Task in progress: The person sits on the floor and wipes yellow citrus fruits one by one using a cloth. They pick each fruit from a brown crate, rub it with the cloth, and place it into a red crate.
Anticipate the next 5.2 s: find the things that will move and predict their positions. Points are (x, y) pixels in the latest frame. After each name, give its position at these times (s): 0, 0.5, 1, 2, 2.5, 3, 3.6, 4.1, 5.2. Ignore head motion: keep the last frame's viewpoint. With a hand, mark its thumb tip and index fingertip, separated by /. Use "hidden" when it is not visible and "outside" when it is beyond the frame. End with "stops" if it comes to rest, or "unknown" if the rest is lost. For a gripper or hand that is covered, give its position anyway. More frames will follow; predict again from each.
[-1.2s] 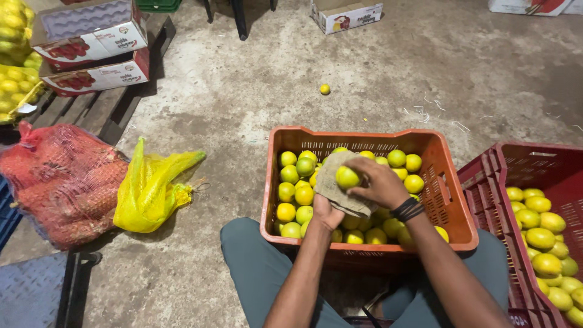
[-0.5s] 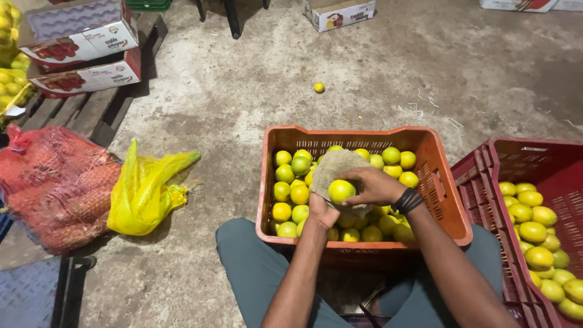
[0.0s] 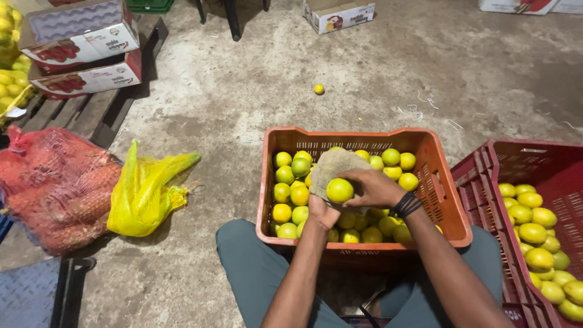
yellow citrus fruit: (340, 190) (340, 181) (338, 177) (341, 176) (336, 180) (336, 186) (339, 189) (337, 184) (341, 184)
right hand: (345, 205)/(336, 174) (345, 195)/(335, 167) (345, 193)/(336, 163) (335, 190)/(341, 162) (341, 194)/(331, 170) (339, 204)/(330, 171) (335, 199)/(334, 173) (330, 194)/(332, 171) (339, 198)/(337, 169)

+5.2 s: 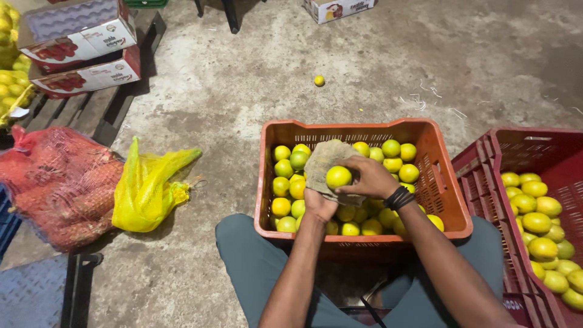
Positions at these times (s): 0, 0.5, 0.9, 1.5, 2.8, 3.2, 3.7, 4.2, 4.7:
beige cloth: (330, 166) (326, 167) (328, 163) (328, 163) (327, 166) (326, 163) (325, 167) (327, 167) (323, 151)
yellow citrus fruit: (339, 178) (339, 170) (338, 179) (339, 182) (341, 157) (342, 179) (344, 175) (554, 195) hidden
left hand: (312, 165)/(329, 154) (311, 168)/(328, 156) (311, 167)/(327, 153) (311, 170)/(325, 157) (312, 168)/(326, 154) (311, 170)/(322, 158) (306, 171)/(319, 156) (301, 172)/(313, 157) (291, 156)/(307, 137)
right hand: (337, 192)/(335, 163) (340, 186)/(332, 157) (335, 192)/(329, 162) (335, 197)/(333, 170) (339, 167)/(344, 144) (341, 195)/(339, 168) (341, 190)/(349, 163) (516, 179)/(566, 175) (363, 194)/(369, 186)

